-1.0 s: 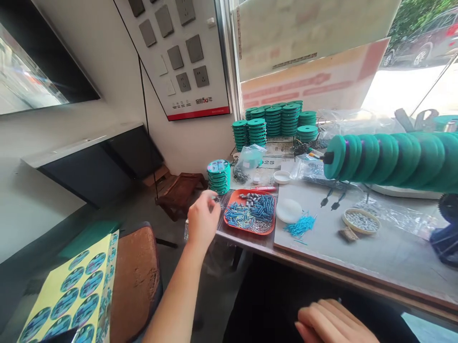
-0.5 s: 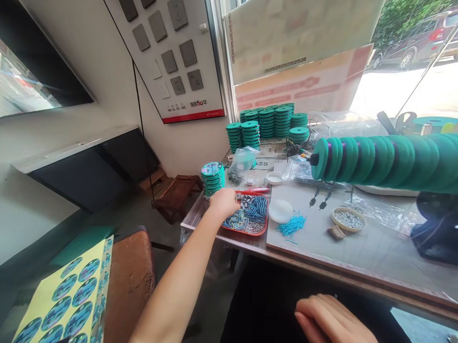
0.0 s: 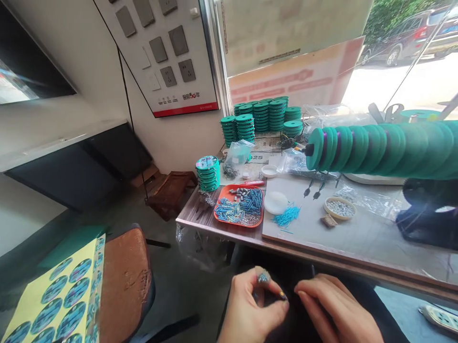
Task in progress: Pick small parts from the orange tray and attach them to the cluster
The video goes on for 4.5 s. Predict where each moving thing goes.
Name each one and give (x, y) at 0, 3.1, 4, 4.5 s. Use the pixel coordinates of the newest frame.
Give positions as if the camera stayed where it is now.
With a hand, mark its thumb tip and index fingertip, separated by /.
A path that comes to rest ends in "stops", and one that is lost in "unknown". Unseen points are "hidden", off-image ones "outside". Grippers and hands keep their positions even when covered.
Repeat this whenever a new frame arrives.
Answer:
cluster of small blue and metal parts: (263, 277) (249, 281) (254, 277) (251, 272)
left hand: (284, 304)/(282, 301) (270, 289)/(274, 312) (283, 298)/(283, 304) (267, 272)/(265, 285)
right hand: (304, 297)/(296, 301) (301, 295)/(292, 293) (293, 301)/(280, 293) (300, 299)/(285, 294)

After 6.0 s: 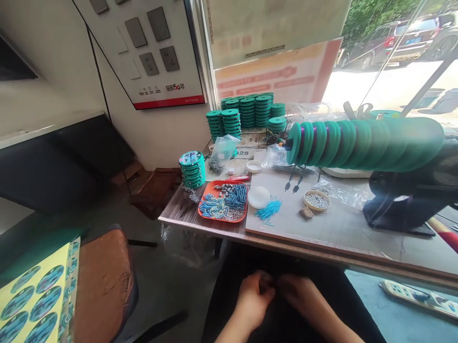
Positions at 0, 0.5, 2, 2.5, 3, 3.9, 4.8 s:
cluster of small blue and metal parts: hidden (256, 274) (212, 302) (211, 291) (221, 302) (224, 299) (243, 315)
left hand: (273, 293)/(277, 284) (275, 285)/(271, 278) (248, 323)/(237, 316) (228, 300)/(230, 295) (253, 313)/(245, 306) (250, 310)/(244, 305) (249, 307)/(256, 294)
right hand: (274, 289)/(277, 291) (292, 273)/(293, 265) unknown

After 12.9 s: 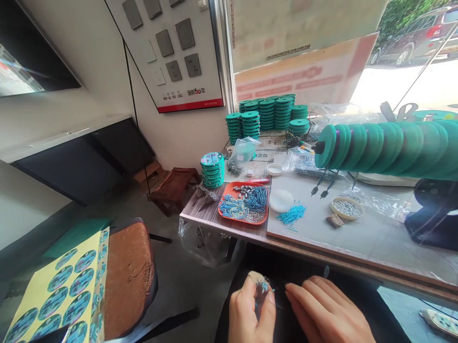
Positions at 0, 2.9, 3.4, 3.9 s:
cluster of small blue and metal parts: (263, 286) (248, 279) (247, 283) (256, 280)
fishing line rig with dark sinker: (326, 272) hidden hidden (311, 266)
left hand: (270, 291)/(270, 295) (264, 288)/(260, 283) (269, 302)/(262, 293) (285, 293)/(282, 299)

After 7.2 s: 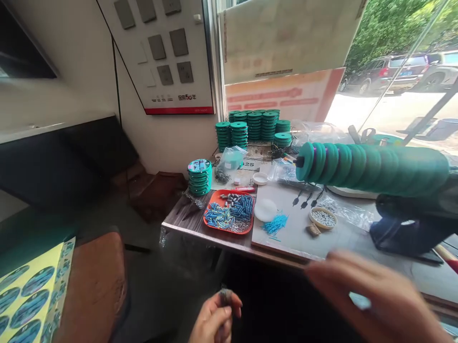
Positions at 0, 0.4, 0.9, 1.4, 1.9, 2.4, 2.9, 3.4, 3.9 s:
cluster of small blue and metal parts: (225, 295) (231, 297) (238, 297) (252, 305) (245, 300) stops
left hand: (238, 310)/(241, 306) (242, 309)/(249, 302) (249, 305)/(252, 297) (263, 304)/(261, 320) (261, 304)/(256, 314) (258, 301)/(253, 317) (264, 303)/(253, 317) stops
right hand: (311, 277)/(306, 282) (292, 212)/(287, 222) (306, 230)/(305, 242) unknown

